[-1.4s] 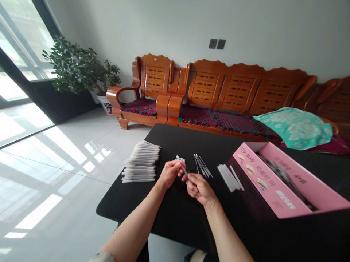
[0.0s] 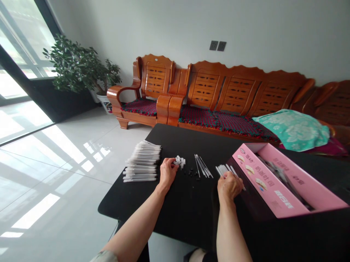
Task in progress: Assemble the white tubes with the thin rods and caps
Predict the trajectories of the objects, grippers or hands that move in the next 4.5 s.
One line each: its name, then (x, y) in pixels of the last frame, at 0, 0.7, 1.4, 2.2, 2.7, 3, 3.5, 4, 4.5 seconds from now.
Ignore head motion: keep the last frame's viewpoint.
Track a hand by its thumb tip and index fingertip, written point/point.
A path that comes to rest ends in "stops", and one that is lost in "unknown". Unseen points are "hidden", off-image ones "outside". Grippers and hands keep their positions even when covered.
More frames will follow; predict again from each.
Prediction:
white pen tube: (139, 180) (139, 180) (137, 184) (185, 161) (179, 163) stops
left hand: (177, 166)/(178, 161) (176, 170)/(178, 169) (153, 184)/(156, 186) (185, 166)/(184, 165) (179, 160)/(181, 161) stops
right hand: (226, 176)/(223, 175) (217, 172)/(216, 173) (217, 171)/(217, 172) (195, 171)/(192, 175) (191, 174)/(188, 175) (190, 174)/(188, 177) (189, 174)/(187, 175) stops

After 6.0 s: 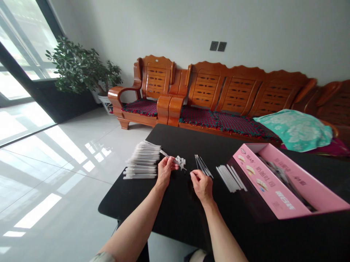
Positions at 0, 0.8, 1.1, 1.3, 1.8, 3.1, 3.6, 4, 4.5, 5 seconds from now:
white pen tube: (171, 159) (175, 160) (167, 157) (171, 158) (184, 170) (190, 170) (220, 173) (223, 175) hidden hidden
thin refill rod: hidden (185, 169) (200, 163) (202, 165) hidden hidden hidden hidden hidden hidden
left hand: (173, 157)/(175, 160) (176, 159)/(178, 160) (167, 156)/(169, 156) (176, 158)/(178, 159) (179, 161)/(182, 159) (176, 159)/(180, 161) (179, 164)/(177, 165) (176, 167)/(176, 163) (165, 168)/(168, 167) (151, 179)/(154, 177)
right hand: (193, 173)/(192, 174) (190, 173)/(188, 172) (208, 172)/(207, 173) (209, 172)/(208, 173) (189, 174)/(186, 177) (190, 172)/(185, 173) (222, 174)/(221, 175) (226, 178)/(224, 178) (217, 172)/(216, 173) (216, 172)/(216, 173)

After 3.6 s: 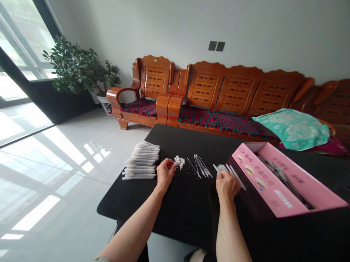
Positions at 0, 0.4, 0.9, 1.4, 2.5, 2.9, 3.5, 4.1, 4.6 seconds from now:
white pen tube: hidden hidden hidden (139, 177) (168, 163) (184, 160) (177, 163) stops
left hand: (178, 164)/(176, 165) (175, 167)/(175, 163) (164, 168)/(167, 167) (150, 179)/(153, 178) (178, 171)/(183, 171) (182, 164)/(181, 162) (178, 160)/(180, 163) stops
right hand: (221, 174)/(220, 175) (225, 177)/(223, 177) (216, 171)/(215, 173) (215, 171)/(215, 173) (192, 172)/(189, 177) (194, 171)/(191, 176) (189, 173)/(186, 178) stops

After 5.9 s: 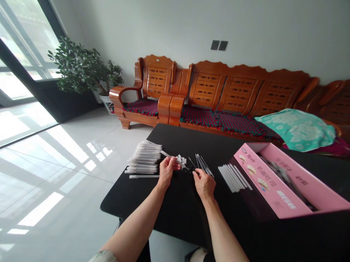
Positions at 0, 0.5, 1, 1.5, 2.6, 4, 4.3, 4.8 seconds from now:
white pen tube: (171, 158) (167, 157) (185, 166) (189, 177) (201, 167) hidden hidden hidden
white pen tube: (144, 176) (144, 176) (144, 176) (144, 176) (144, 176) (144, 176) (140, 178) (179, 163)
thin refill rod: (188, 169) (200, 164) hidden hidden hidden hidden hidden hidden
small white cap: hidden hidden (177, 157) (182, 164) (181, 161) hidden hidden hidden
left hand: (174, 157)/(177, 159) (169, 156)/(171, 156) (187, 167)/(189, 166) (184, 164)/(188, 165) (181, 161)/(184, 162) (166, 171)/(169, 173) (158, 179)/(162, 179) (189, 172)/(195, 172)
right hand: (195, 171)/(195, 170) (205, 170)/(203, 170) (194, 171)/(192, 165) (190, 173)/(182, 179) (202, 169)/(200, 165) (222, 172)/(221, 173) (218, 171)/(218, 171) (197, 170)/(193, 177)

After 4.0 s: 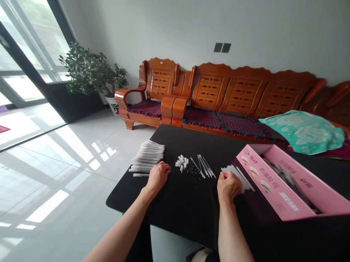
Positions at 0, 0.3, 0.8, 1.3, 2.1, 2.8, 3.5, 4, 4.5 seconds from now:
white pen tube: (143, 175) (144, 175) (182, 162) (190, 160) (182, 161) (182, 161) (181, 161) (174, 157) (178, 159)
left hand: (169, 170)/(171, 172) (160, 178)/(165, 178) (191, 172)/(197, 172) (187, 165)/(187, 165) (184, 160)/(186, 163) (184, 160)/(185, 163) (184, 160)/(185, 163) (179, 158)/(180, 161) (181, 159)/(182, 162)
right hand: (224, 173)/(223, 174) (220, 171)/(220, 172) (199, 170)/(195, 177) (198, 171)/(195, 175) (193, 174)/(192, 174) (192, 173)/(192, 173) (192, 174)/(192, 174) (194, 173)/(193, 174) (194, 171)/(191, 168)

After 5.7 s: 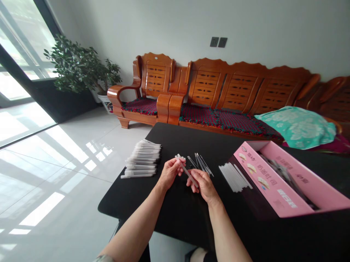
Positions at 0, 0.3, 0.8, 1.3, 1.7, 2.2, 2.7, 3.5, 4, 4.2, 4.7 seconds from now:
white pen tube: (188, 173) (188, 174) (187, 176) (201, 164) (223, 174) (225, 174) hidden hidden hidden hidden hidden
white pen tube: hidden hidden hidden hidden (138, 176) (138, 176) (135, 176) (160, 170) (181, 159) (185, 157) (178, 160)
left hand: (181, 160)/(186, 161) (184, 163)/(187, 165) (183, 163)/(185, 166) (179, 159)/(181, 159) (178, 164)/(176, 162) (177, 166)/(176, 161) (152, 169)/(154, 169) (173, 174)/(176, 175) (188, 169)/(193, 170) (184, 164)/(184, 161) (180, 159)/(182, 162)
right hand: (193, 171)/(186, 173) (191, 172)/(185, 179) (188, 173)/(181, 180) (205, 167)/(202, 164) (223, 175)/(223, 175) (228, 176)/(226, 176) (222, 170)/(221, 172) (196, 170)/(194, 172) (193, 171)/(190, 177) (195, 170)/(192, 172) (190, 172)/(187, 174)

